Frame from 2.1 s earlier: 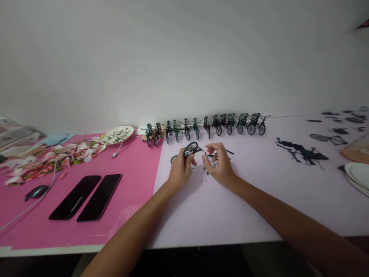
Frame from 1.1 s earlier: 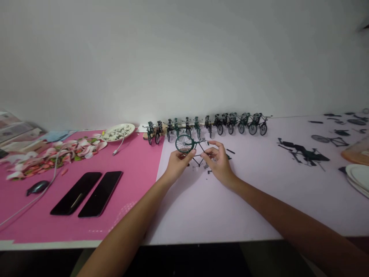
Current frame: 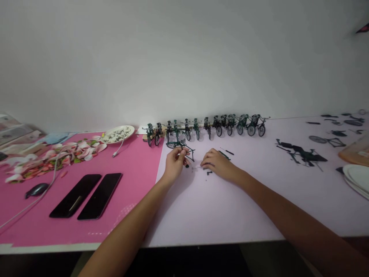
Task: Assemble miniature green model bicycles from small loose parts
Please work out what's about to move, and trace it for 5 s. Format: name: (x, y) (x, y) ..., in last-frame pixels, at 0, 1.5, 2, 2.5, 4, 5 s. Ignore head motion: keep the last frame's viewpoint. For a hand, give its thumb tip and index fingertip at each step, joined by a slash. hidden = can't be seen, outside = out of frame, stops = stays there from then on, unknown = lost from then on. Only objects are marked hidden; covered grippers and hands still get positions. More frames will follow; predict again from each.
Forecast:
green model bicycle frame with wheel: (183, 149) (195, 153) (194, 153) (193, 154) (196, 158) (186, 147)
left hand: (188, 148)/(187, 152) (193, 159)/(196, 159) (192, 151)/(192, 158) (197, 152)/(195, 158) (198, 152)/(197, 155) (194, 153)/(192, 151)
right hand: (200, 166)/(199, 169) (203, 155)/(203, 156) (203, 155)/(203, 153) (202, 156)/(202, 153) (203, 151)/(204, 155) (221, 140)/(220, 139)

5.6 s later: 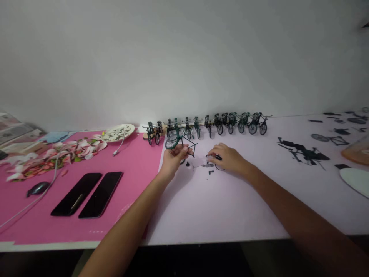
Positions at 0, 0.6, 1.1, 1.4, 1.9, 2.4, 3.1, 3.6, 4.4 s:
green model bicycle frame with wheel: (182, 142) (182, 143) (184, 142) (183, 143) (187, 144) stops
tiny black bicycle saddle: (188, 164) (193, 163) (197, 161) (200, 161) (202, 151) (202, 152) (202, 153) (201, 153) hidden
left hand: (190, 147)/(188, 146) (190, 148)/(188, 147) (190, 149)/(189, 148) (190, 148)/(188, 148) (192, 150)/(191, 151) (194, 151)/(192, 151) (194, 152)/(192, 152) (197, 152)/(192, 152) (202, 156)/(191, 154)
right hand: (206, 160)/(207, 158) (193, 175)/(186, 171) (193, 170)/(191, 172) (199, 162)/(194, 160) (203, 154)/(204, 153) (202, 155)/(204, 155) (202, 156)/(203, 157) (203, 157)/(201, 159) (200, 161)/(201, 161)

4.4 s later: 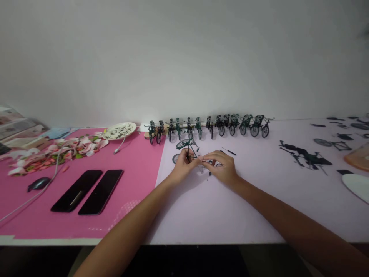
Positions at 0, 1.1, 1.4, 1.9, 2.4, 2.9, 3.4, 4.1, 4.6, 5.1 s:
green model bicycle frame with wheel: (189, 146) (189, 147) (189, 146) (188, 145) (195, 151) (200, 152) (198, 153) (190, 146) stops
left hand: (203, 157)/(192, 155) (200, 161)/(192, 157) (200, 161)/(192, 155) (182, 149)/(191, 149) (178, 142)/(192, 152) (202, 158)/(199, 157) (203, 159)/(199, 160) (196, 152)/(192, 153) stops
right hand: (201, 162)/(202, 162) (202, 161)/(203, 166) (201, 161)/(203, 165) (229, 149)/(224, 143) (205, 157)/(203, 152) (210, 150)/(208, 149) (210, 150)/(206, 149) (213, 155)/(213, 155) (221, 149)/(221, 151) (224, 155)/(228, 157)

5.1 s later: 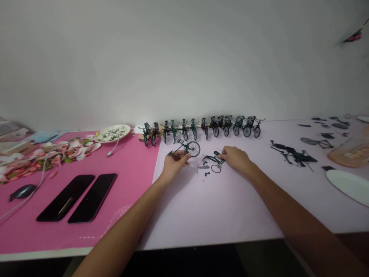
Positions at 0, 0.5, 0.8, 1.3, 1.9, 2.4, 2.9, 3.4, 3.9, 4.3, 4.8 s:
green model bicycle frame with wheel: (185, 148) (186, 149) (186, 149) (186, 148) (170, 142) (164, 153) (163, 154) stops
thin model bicycle handlebar piece: hidden hidden hidden hidden hidden hidden (219, 152) (203, 150) (197, 156) (191, 158) (190, 157)
left hand: (192, 154)/(188, 156) (192, 154)/(189, 156) (192, 154)/(189, 156) (192, 154)/(189, 156) (178, 147)/(174, 148) (173, 155)/(168, 157) (167, 152)/(157, 161) (167, 148)/(164, 151) (196, 158)/(196, 159) (191, 156)/(191, 157) (191, 158)/(192, 157)
right hand: (219, 156)/(223, 157) (218, 156)/(222, 157) (219, 157)/(221, 159) (222, 153)/(223, 155) (224, 151)/(226, 155) (227, 160)/(229, 161) (219, 156)/(223, 160) (207, 153)/(207, 157) (198, 159)/(199, 163) (197, 168)/(197, 170) (197, 167)/(198, 169)

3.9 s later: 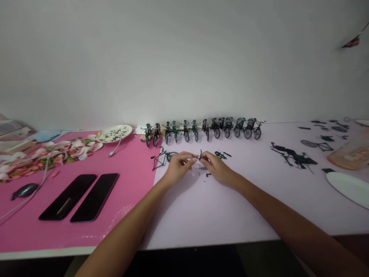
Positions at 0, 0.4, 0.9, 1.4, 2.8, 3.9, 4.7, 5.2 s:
thin model bicycle handlebar piece: (199, 156) (193, 159) (192, 158) (192, 158) (196, 159) (199, 161) (199, 161) (196, 163)
right hand: (200, 160)/(201, 164) (199, 169)/(198, 171) (198, 167)/(199, 170) (201, 162)/(200, 166) (199, 159)/(199, 161) (201, 157)/(201, 160) (201, 158)/(200, 159) (223, 149)/(226, 153)

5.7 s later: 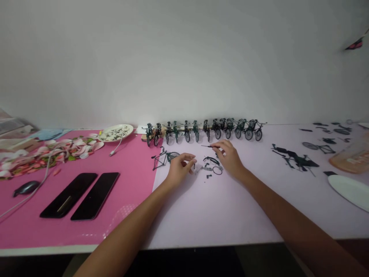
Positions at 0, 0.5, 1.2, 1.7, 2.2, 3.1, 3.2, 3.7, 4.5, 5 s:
small black screwdriver: (212, 146) (205, 154) (205, 156) (209, 160) (211, 159) (217, 166) (216, 166) (205, 160) (202, 163) (202, 164)
right hand: (214, 148)/(210, 147) (208, 154)/(203, 154) (204, 156)/(203, 158) (203, 157)/(207, 167) (206, 158)/(205, 159) (212, 173)/(213, 175) (212, 172)/(213, 175) (206, 160)/(204, 163) (202, 160)/(201, 164) (202, 161)/(203, 164)

